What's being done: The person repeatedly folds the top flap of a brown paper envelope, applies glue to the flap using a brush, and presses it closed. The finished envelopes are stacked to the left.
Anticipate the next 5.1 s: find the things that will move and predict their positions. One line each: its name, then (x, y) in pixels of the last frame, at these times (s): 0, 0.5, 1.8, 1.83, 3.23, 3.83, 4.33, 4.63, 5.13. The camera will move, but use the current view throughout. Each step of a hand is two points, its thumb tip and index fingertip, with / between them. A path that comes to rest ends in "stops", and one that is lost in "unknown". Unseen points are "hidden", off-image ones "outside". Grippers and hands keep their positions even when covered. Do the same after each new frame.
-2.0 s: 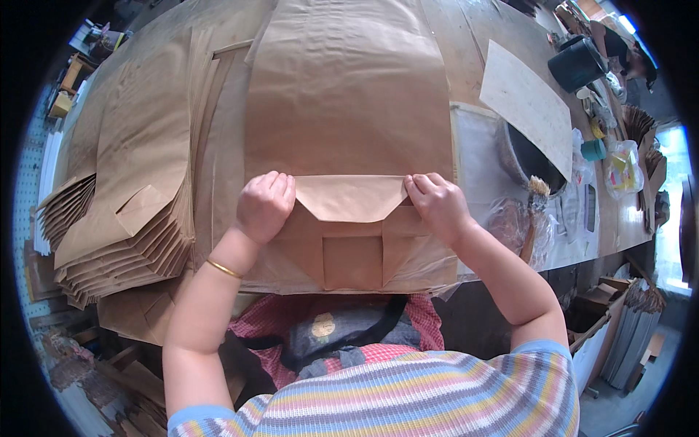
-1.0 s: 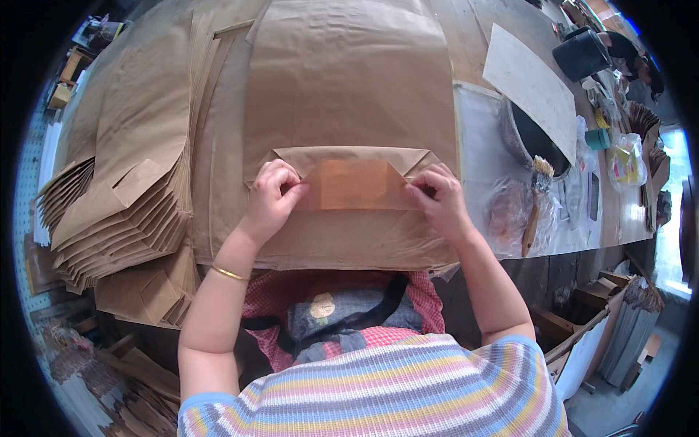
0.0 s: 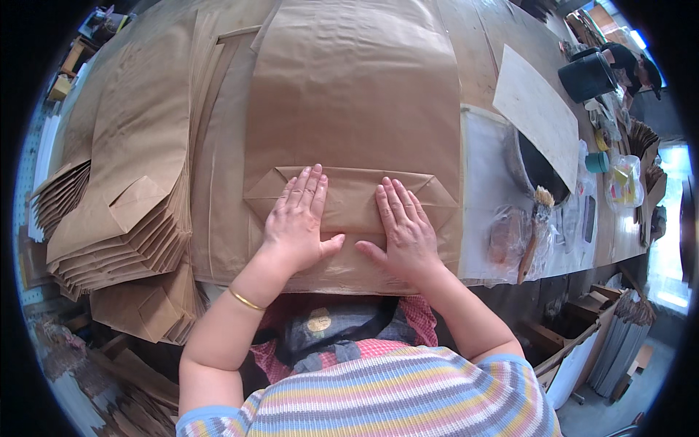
brown paper envelope: (353, 122) (339, 70) (139, 116) stops
brown paper envelope: hidden hidden (351, 0) (344, 9) (357, 145) (355, 147) (366, 140) (368, 140) (350, 138)
left hand: (339, 234)/(321, 172) (330, 175)/(326, 167) (252, 274)/(255, 250) (251, 272)/(252, 247) (272, 199)/(272, 198) (317, 262)/(281, 198) (338, 182)/(319, 167) (300, 200)/(313, 185) (329, 162)/(332, 156)
right hand: (362, 239)/(384, 185) (408, 226)/(407, 200) (401, 87)/(393, 78) (402, 95)/(392, 85) (436, 204)/(432, 203) (388, 259)/(421, 199) (417, 197)/(417, 182) (344, 227)/(344, 217) (365, 192)/(364, 183)

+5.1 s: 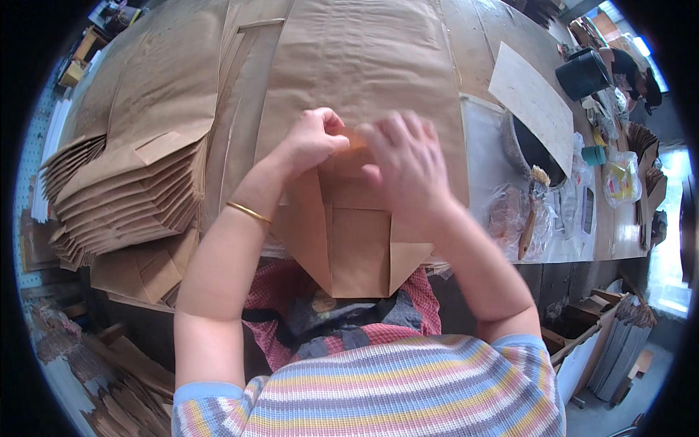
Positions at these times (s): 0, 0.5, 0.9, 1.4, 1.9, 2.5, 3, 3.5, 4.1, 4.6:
brown paper envelope: (360, 115) (361, 123) (369, 121) (367, 123) (368, 114) (377, 102) (392, 104) (372, 124) (361, 129) (360, 124)
wooden-handled glue brush: (534, 208) (534, 208) (534, 208) (534, 208) (534, 208) (563, 176) (559, 184) (427, 198) (449, 188) (386, 201)
left hand: (340, 140)/(343, 134) (348, 133)/(341, 125) (341, 238)/(343, 221) (312, 211)/(327, 191) (329, 199)/(322, 189) (308, 241)/(314, 200) (324, 253)/(331, 165) (346, 247)/(334, 142) (353, 245)/(346, 156) (320, 239)/(317, 203)
right hand: (373, 160)/(373, 151) (385, 236)/(389, 208) (402, 233)/(392, 212) (442, 226)/(430, 204) (422, 191)/(423, 187) (564, 177)/(565, 176) (557, 190)/(554, 183) (416, 187)/(409, 190) (440, 183)/(441, 184) (388, 209)/(374, 192)

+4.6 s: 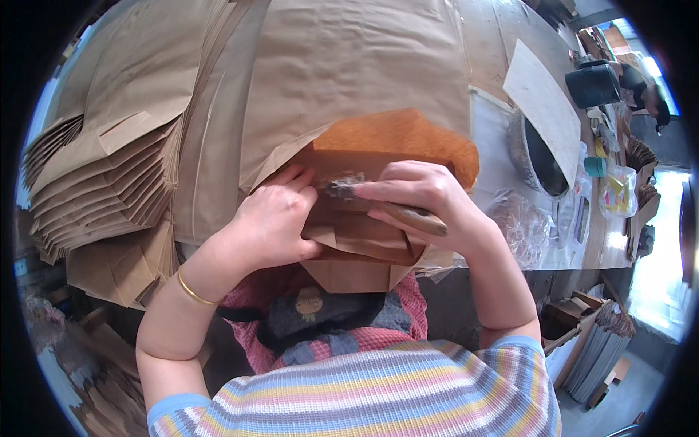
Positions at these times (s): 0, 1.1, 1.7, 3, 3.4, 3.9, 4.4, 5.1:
brown paper envelope: (355, 109) (359, 114) (365, 114) (357, 116) (344, 104) (355, 121) (363, 104) (359, 91)
wooden-handled glue brush: (382, 204) (451, 206) (416, 125) (398, 306) (335, 271) (430, 304) (464, 154) (362, 99)
left hand: (304, 237)/(302, 195) (319, 169)/(314, 166) (334, 188)/(335, 161) (326, 194)/(324, 148) (317, 170)/(326, 149) (315, 169)/(324, 146) (315, 178)/(325, 153) (318, 181)/(310, 166)
right hand: (383, 211)/(368, 191) (442, 197)/(442, 197) (448, 136)/(427, 119) (398, 310)/(393, 298) (349, 279)/(328, 260) (423, 298)/(425, 286) (455, 148)/(451, 144) (351, 106)/(355, 104)

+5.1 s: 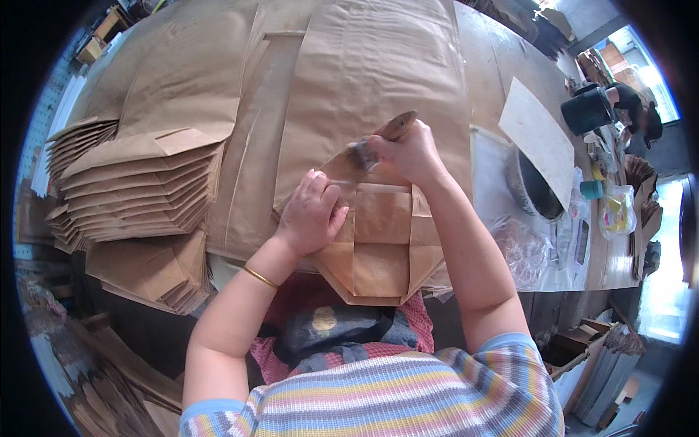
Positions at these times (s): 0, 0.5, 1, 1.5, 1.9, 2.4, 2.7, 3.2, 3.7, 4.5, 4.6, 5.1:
brown paper envelope: (377, 131) (380, 130) (372, 141) (374, 156) (373, 160) (372, 148) (370, 151) (371, 142) (371, 122) (172, 99) (181, 82) (181, 82)
brown paper envelope: (374, 300) (374, 300) (374, 300) (374, 300) (374, 300) (374, 300) (374, 300) (374, 300) (374, 300) (372, 108) (378, 122) (382, 143)
wooden-handled glue brush: (380, 139) (533, 239) stops
left hand: (340, 208)/(335, 194) (332, 206)/(331, 195) (308, 186)/(306, 179) (314, 244)/(335, 224) (313, 259)/(327, 253) (326, 216)/(317, 219) (344, 196)/(318, 195) (354, 248)/(357, 191) (376, 231)/(385, 203) (121, 173)/(133, 160) (106, 160)/(118, 133) (317, 178)/(314, 172)
right hand: (371, 144)/(374, 142) (528, 259)/(529, 239) (438, 194)/(437, 189) (431, 256)/(411, 231) (420, 279)/(415, 259) (418, 226)/(425, 227) (403, 203)/(425, 214) (361, 247)/(376, 199) (441, 232)/(461, 201) (387, 247)/(382, 231) (404, 249)/(403, 225) (423, 195)/(427, 179)

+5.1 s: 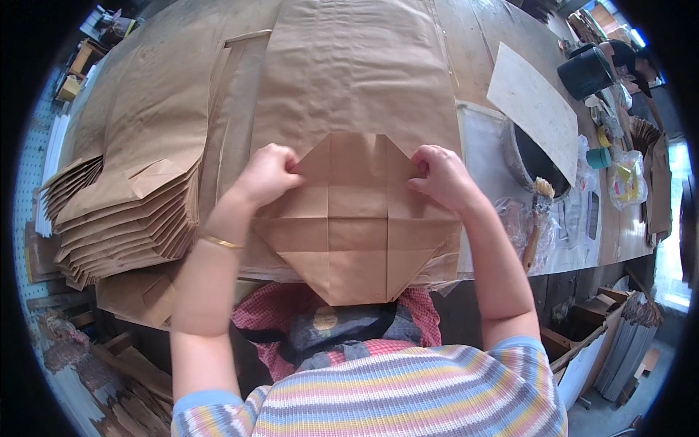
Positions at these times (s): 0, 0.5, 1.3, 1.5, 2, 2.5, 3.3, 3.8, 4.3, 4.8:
brown paper envelope: (355, 137) (353, 141) (374, 142) (375, 145) (341, 143) (347, 156) (350, 151) (365, 142) (381, 126) (391, 124)
wooden-handled glue brush: (537, 221) (537, 221) (537, 221) (537, 221) (537, 221) (537, 221) (537, 221) (537, 221) (563, 182) (569, 190)
left hand: (298, 180)/(294, 174) (329, 240)/(340, 192) (325, 177)/(309, 161) (310, 191)/(307, 164) (327, 156)/(332, 148) (345, 139)/(340, 135) (300, 242)/(318, 221) (319, 211)/(313, 204) (310, 256)/(309, 232) (312, 262)/(313, 195)
right hand: (414, 183)/(417, 165) (366, 237)/(360, 187) (419, 182)/(420, 168) (357, 212)/(354, 206) (348, 192)/(348, 179) (400, 248)/(402, 224) (424, 259)/(421, 246) (462, 233)/(459, 215) (557, 182)/(557, 179) (567, 190)/(563, 181)

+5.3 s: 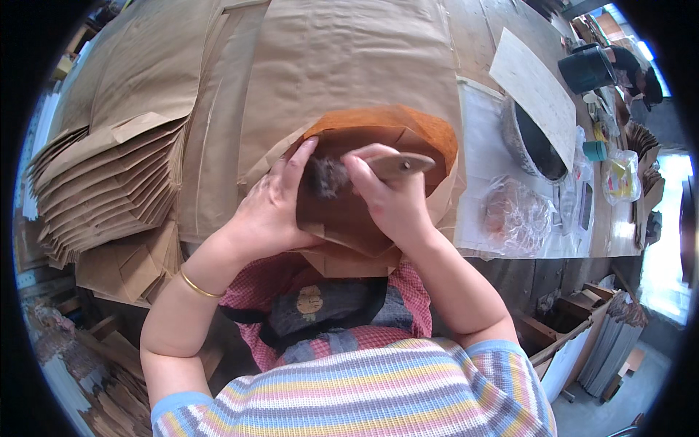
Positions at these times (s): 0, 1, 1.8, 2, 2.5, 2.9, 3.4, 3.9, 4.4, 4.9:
brown paper envelope: (352, 109) (350, 114) (349, 118) (352, 117) (353, 112) (347, 119) (350, 114) (351, 116) (344, 113) (358, 122)
wooden-handled glue brush: (366, 170) (366, 200) (384, 189) (445, 201) (406, 122) (392, 126) (403, 267) (390, 301) (351, 289) (389, 309)
left hand: (321, 236)/(312, 139) (294, 225)/(292, 200) (312, 166)/(299, 160) (312, 168)/(304, 165) (351, 191)/(351, 183) (313, 168)/(302, 128) (324, 196)/(318, 148) (326, 189)/(321, 144) (319, 168)/(325, 146) (316, 168)/(322, 145)
right hand: (355, 161)/(353, 167) (375, 206)/(360, 187) (377, 181)/(378, 185) (433, 190)/(436, 193) (440, 135)/(419, 118) (432, 133)/(404, 119) (408, 267)/(400, 253) (389, 305)/(384, 292) (359, 297)/(346, 281) (390, 308)/(386, 296)

